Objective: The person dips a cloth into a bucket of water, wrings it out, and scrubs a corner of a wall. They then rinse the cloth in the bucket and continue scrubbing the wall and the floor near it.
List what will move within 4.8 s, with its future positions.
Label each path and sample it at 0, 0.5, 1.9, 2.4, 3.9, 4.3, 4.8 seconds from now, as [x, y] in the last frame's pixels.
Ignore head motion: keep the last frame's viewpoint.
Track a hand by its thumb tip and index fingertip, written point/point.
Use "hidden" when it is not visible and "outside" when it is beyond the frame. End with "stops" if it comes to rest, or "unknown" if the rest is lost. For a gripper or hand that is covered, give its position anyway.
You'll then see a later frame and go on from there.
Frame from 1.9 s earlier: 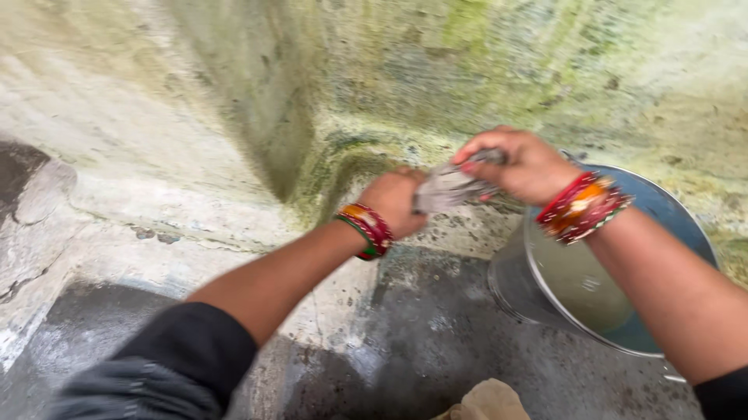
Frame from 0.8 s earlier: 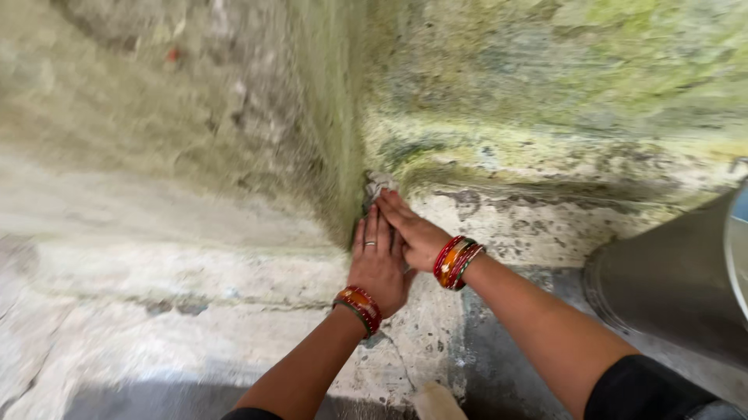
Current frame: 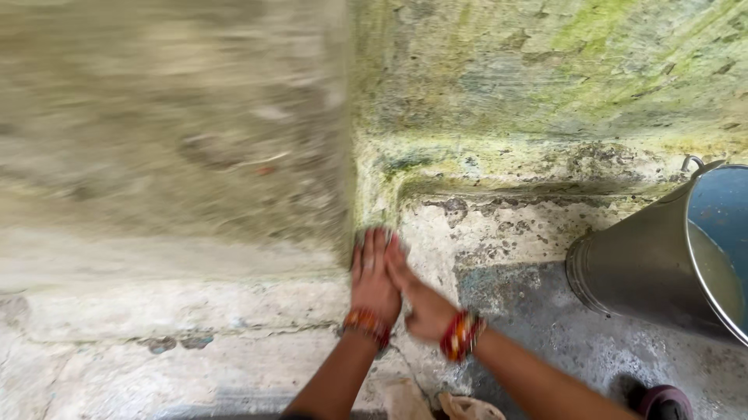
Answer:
grey cleaning cloth: [376, 237] [355, 108] [372, 172] [394, 255] [417, 211] [414, 267] [368, 317]
left hand: [391, 266]/[391, 226] [379, 148]/[368, 111] [383, 208]/[384, 172] [397, 298]/[398, 278] [409, 210]/[413, 199] [403, 295]/[414, 287] [358, 317]/[369, 303]
right hand: [414, 306]/[391, 240] [383, 168]/[378, 113] [389, 242]/[374, 183] [402, 319]/[406, 255] [413, 229]/[413, 187] [410, 308]/[411, 279] [379, 323]/[380, 296]

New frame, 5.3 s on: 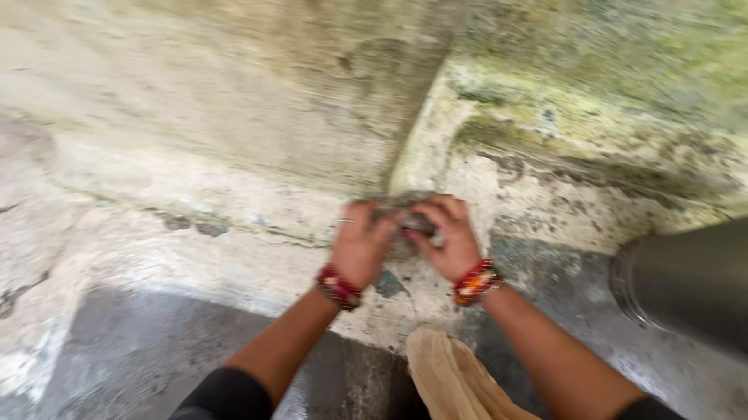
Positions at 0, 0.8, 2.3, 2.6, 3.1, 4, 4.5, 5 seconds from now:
grey cleaning cloth: [404, 219] [342, 210] [404, 149] [425, 64] [428, 51] [461, 59] [483, 36] [404, 120]
left hand: [399, 237]/[404, 218] [319, 227]/[325, 210] [378, 225]/[392, 191] [417, 128]/[417, 98] [418, 111]/[412, 70] [452, 96]/[448, 60] [448, 68]/[460, 42] [393, 170]/[393, 137]
right hand: [415, 235]/[417, 211] [343, 241]/[339, 225] [424, 193]/[381, 176] [442, 113]/[408, 94] [441, 108]/[420, 61] [470, 87]/[464, 75] [494, 86]/[491, 41] [434, 148]/[396, 128]

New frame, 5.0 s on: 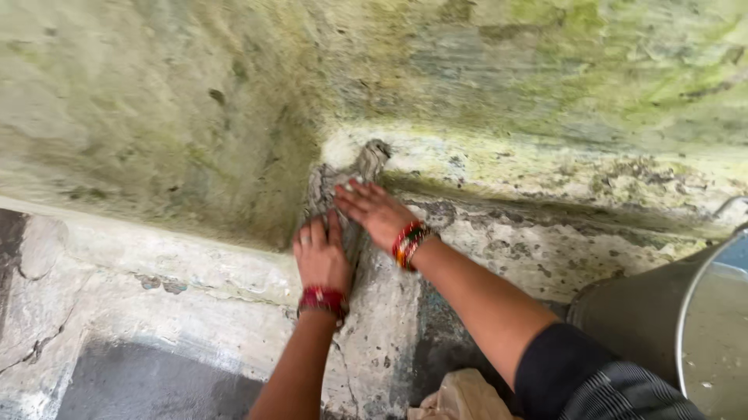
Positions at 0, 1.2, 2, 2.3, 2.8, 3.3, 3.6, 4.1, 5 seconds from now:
grey cleaning cloth: [346, 187] [354, 273] [419, 203] [394, 191] [409, 262] [403, 162] [396, 176] [386, 236] [390, 222]
left hand: [337, 233]/[334, 204] [335, 308]/[345, 284] [424, 184]/[430, 179] [413, 207]/[405, 194] [396, 266]/[409, 247] [413, 172]/[409, 159] [404, 198]/[397, 200] [374, 238]/[376, 219] [400, 251]/[394, 248]
right hand: [380, 210]/[339, 194] [354, 317]/[352, 279] [415, 212]/[417, 191] [407, 226]/[405, 212] [398, 275]/[412, 245] [413, 202]/[421, 172] [406, 201]/[404, 182] [399, 254]/[396, 228] [387, 262]/[395, 245]

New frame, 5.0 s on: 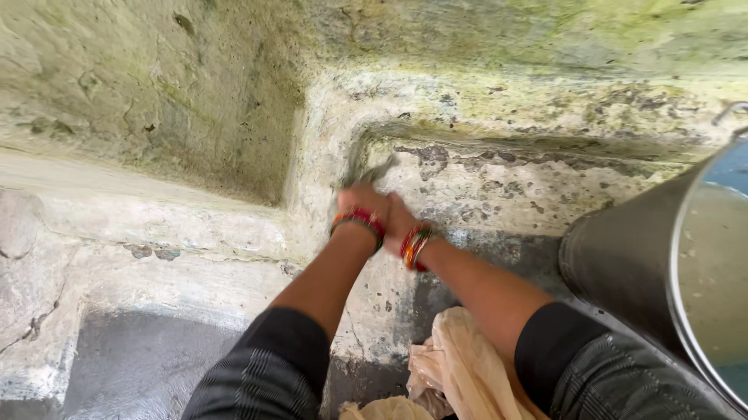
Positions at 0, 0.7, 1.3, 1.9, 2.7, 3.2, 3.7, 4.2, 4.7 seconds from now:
grey cleaning cloth: [365, 180] [386, 140] [368, 195] [346, 188] [345, 80] [320, 230] [368, 128] [362, 126] [363, 249]
left hand: [377, 208]/[372, 206] [373, 138]/[370, 136] [376, 216]/[362, 207] [309, 188]/[312, 181] [340, 115]/[338, 81] [302, 255]/[307, 229] [375, 158]/[385, 131] [377, 157]/[375, 141] [359, 225]/[356, 223]
right hand: [365, 219]/[372, 202] [393, 173]/[386, 143] [386, 217]/[377, 197] [389, 175]/[368, 171] [371, 147]/[346, 103] [350, 272]/[316, 250] [384, 201]/[389, 147] [377, 178]/[376, 142] [376, 240]/[359, 229]

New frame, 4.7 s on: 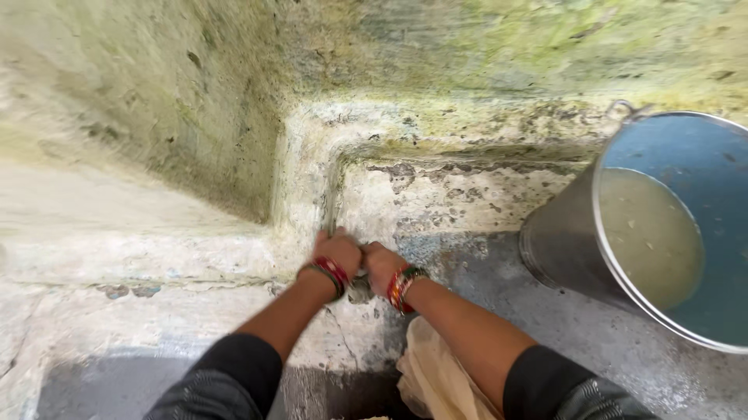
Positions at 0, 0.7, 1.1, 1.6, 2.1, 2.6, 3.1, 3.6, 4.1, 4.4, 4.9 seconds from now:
grey cleaning cloth: [360, 278] outside [649, 194] [563, 204] [658, 210] [735, 172] [592, 226] [585, 229] [571, 242] [633, 230] outside
left hand: [353, 254]/[349, 254] outside [615, 176]/[613, 171] [541, 234]/[533, 228] [593, 225]/[587, 200] [719, 156]/[706, 129] [582, 243]/[577, 225] [567, 229]/[559, 224] [554, 263]/[554, 259] [649, 226]/[666, 211] outside
right hand: [372, 266]/[354, 258] outside [688, 190]/[653, 171] [587, 267]/[563, 243] [713, 208]/[707, 192] outside [615, 241]/[601, 222] [615, 255]/[599, 239] [596, 248]/[573, 237] [602, 204]/[578, 195] [639, 165]/[592, 181]

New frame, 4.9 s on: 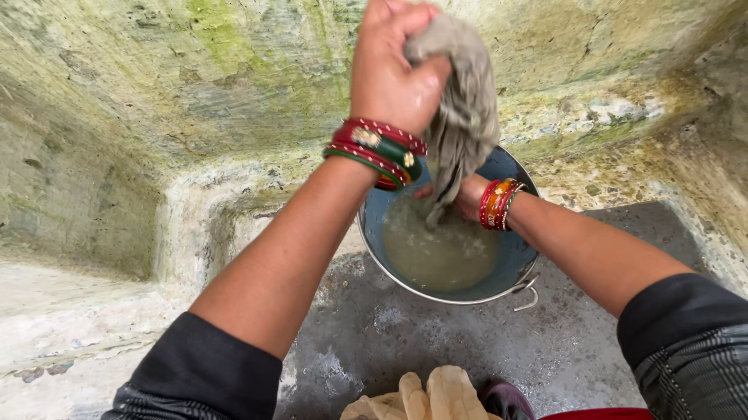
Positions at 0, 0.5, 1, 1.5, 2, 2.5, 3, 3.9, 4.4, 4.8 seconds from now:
grey cleaning cloth: [458, 105] [475, 154] [426, 196] [486, 195] [476, 178] [458, 193] [444, 202] [296, 185] [276, 224] [274, 249]
left hand: [439, 60]/[445, 25] [475, 144]/[462, 115] [507, 222]/[493, 196] [504, 198]/[486, 187] [491, 171]/[480, 172] [469, 160]/[465, 174] [443, 160]/[444, 178] [297, 213]/[284, 152] [274, 242]/[242, 228] [260, 265]/[227, 234]
right hand: [431, 172]/[417, 190] [466, 141]/[430, 148] [445, 158]/[412, 183] [474, 172]/[452, 179] [472, 173]/[456, 181] [459, 173]/[446, 189] [458, 173]/[443, 189] [312, 194]/[289, 149] [315, 231]/[301, 195] [297, 240]/[285, 226]

